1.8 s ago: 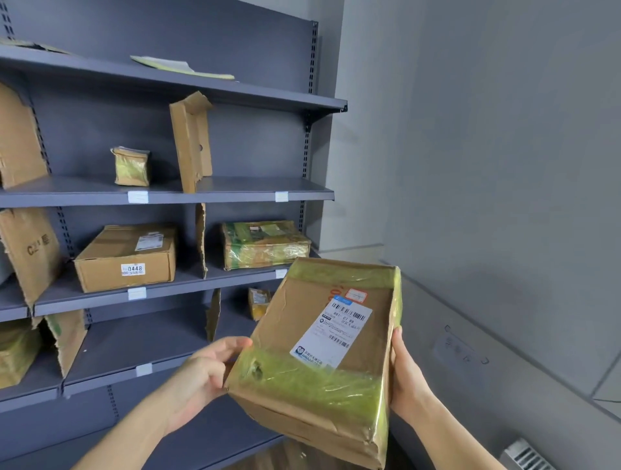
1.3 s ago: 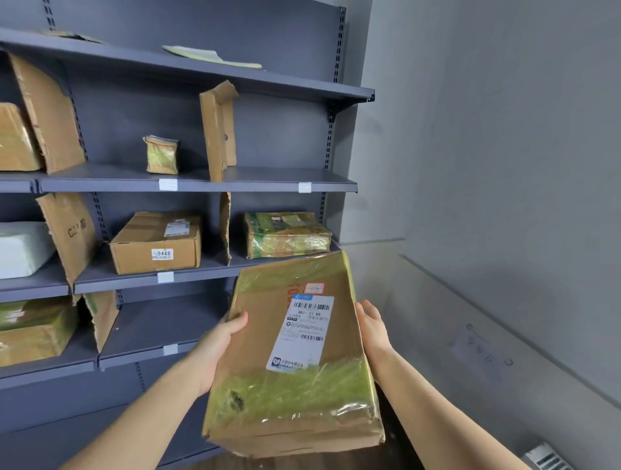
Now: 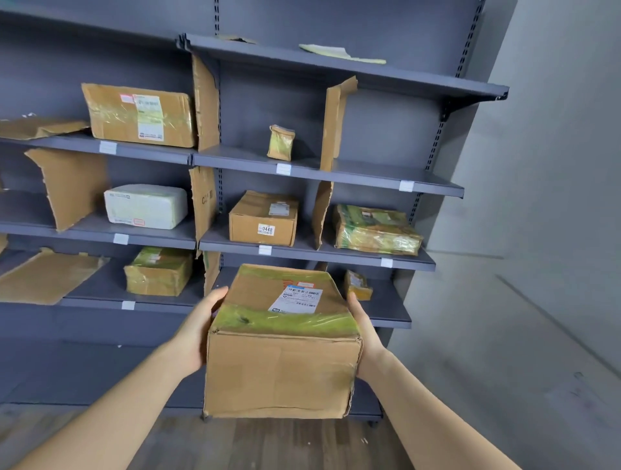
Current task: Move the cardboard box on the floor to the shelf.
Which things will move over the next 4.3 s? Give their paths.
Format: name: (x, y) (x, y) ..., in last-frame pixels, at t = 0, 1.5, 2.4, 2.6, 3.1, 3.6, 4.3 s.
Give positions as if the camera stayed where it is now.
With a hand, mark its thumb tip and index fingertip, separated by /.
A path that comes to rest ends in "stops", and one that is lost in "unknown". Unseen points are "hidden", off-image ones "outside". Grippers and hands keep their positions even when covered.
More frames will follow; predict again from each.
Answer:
long cardboard box with yellow-green tape: (283, 341) outside outside outside outside outside outside
left hand: (232, 286)/(248, 301) outside outside outside outside outside outside
right hand: (349, 293)/(315, 311) (8, 242)/outside outside outside outside outside outside

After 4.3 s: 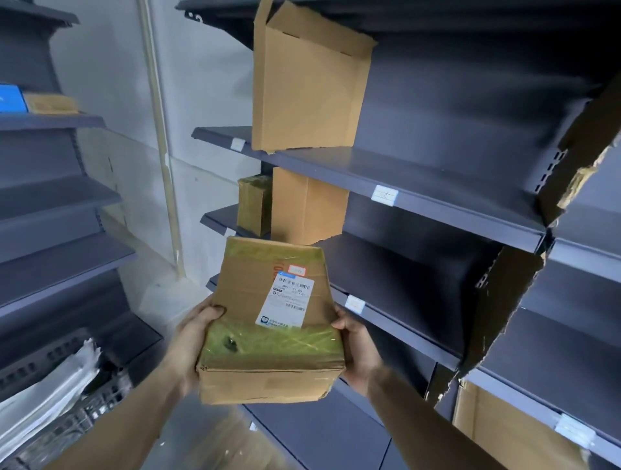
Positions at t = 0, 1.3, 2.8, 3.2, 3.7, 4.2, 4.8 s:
long cardboard box with yellow-green tape: (273, 322) (387, 283) (373, 246) hidden hidden hidden hidden
left hand: (221, 312)/(226, 296) (346, 244)/(350, 254) (524, 333)/(546, 331) outside unknown
right hand: (331, 328)/(314, 305) (450, 273)/(424, 278) (545, 351)/(534, 339) unknown

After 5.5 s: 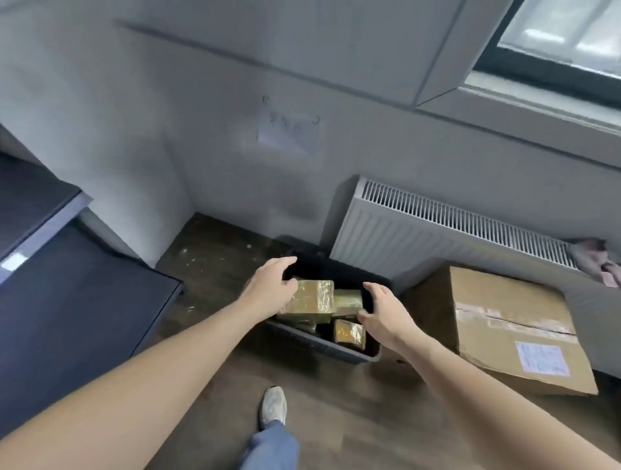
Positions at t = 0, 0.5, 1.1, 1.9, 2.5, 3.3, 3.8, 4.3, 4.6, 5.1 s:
taped cardboard box with handwritten label: (308, 300) (306, 300) (307, 303) (250, 148) outside hidden hidden hidden hidden hidden
left hand: (294, 277)/(295, 255) (291, 296)/(286, 284) (290, 287)/(281, 281) (193, 127)/(173, 135) unknown
right hand: (358, 311)/(365, 281) (326, 299)/(337, 289) (325, 282)/(328, 290) (311, 121)/(303, 120) unknown

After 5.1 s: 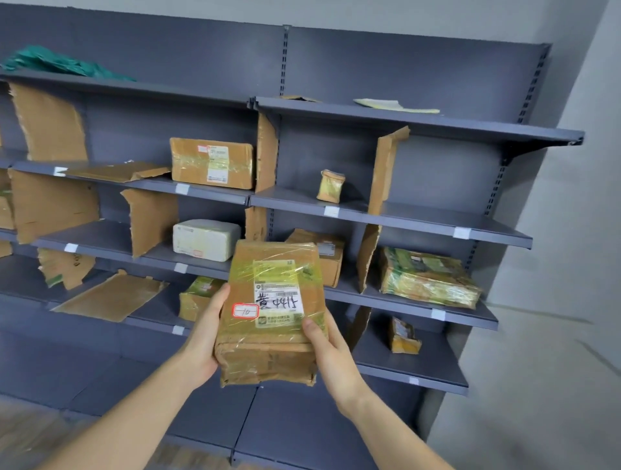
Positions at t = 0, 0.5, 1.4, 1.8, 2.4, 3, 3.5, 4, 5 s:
taped cardboard box with handwritten label: (271, 313) (332, 358) (425, 362) (417, 394) (358, 405) (232, 387) (120, 362) (88, 322) (114, 285)
left hand: (234, 283)/(257, 294) (305, 328)/(321, 345) (397, 332)/(411, 346) (388, 358)/(401, 375) (326, 376)/(340, 392) (190, 364)/(215, 374) (71, 342)/(105, 351) (49, 305)/(77, 314) (93, 278)/(104, 277)
right hand: (303, 319)/(301, 302) (361, 354)/(357, 341) (456, 356)/(445, 350) (447, 383)/(435, 379) (384, 385)/(375, 385) (262, 364)/(257, 366) (153, 341)/(152, 344) (118, 308)/(118, 311) (127, 284)/(137, 280)

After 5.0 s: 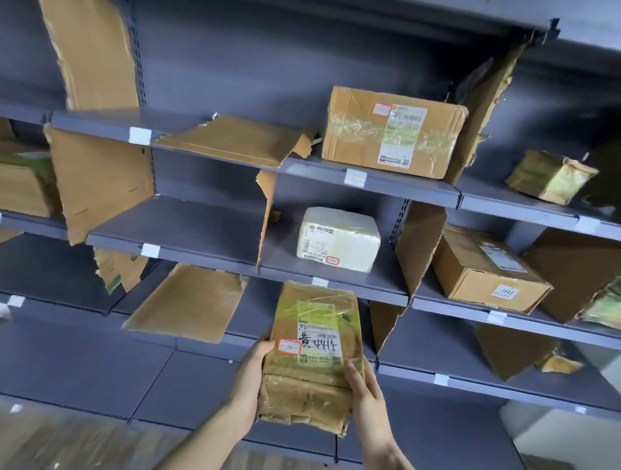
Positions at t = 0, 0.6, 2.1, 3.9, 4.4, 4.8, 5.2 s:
taped cardboard box with handwritten label: (312, 357) (314, 358) (385, 282) (389, 293) (375, 270) (365, 254) (357, 241)
white foam box: (338, 240) (338, 240) (338, 240) (338, 240) (342, 231) (329, 223) (302, 219)
left hand: (273, 345)/(288, 341) (278, 341)/(295, 341) (357, 282)/(362, 269) (356, 287)/(362, 272) (321, 230)/(315, 207) (321, 239)/(323, 233) (329, 244)/(333, 233)
right hand: (339, 358)/(340, 344) (346, 366)/(345, 347) (412, 305)/(409, 286) (411, 313)/(411, 295) unknown

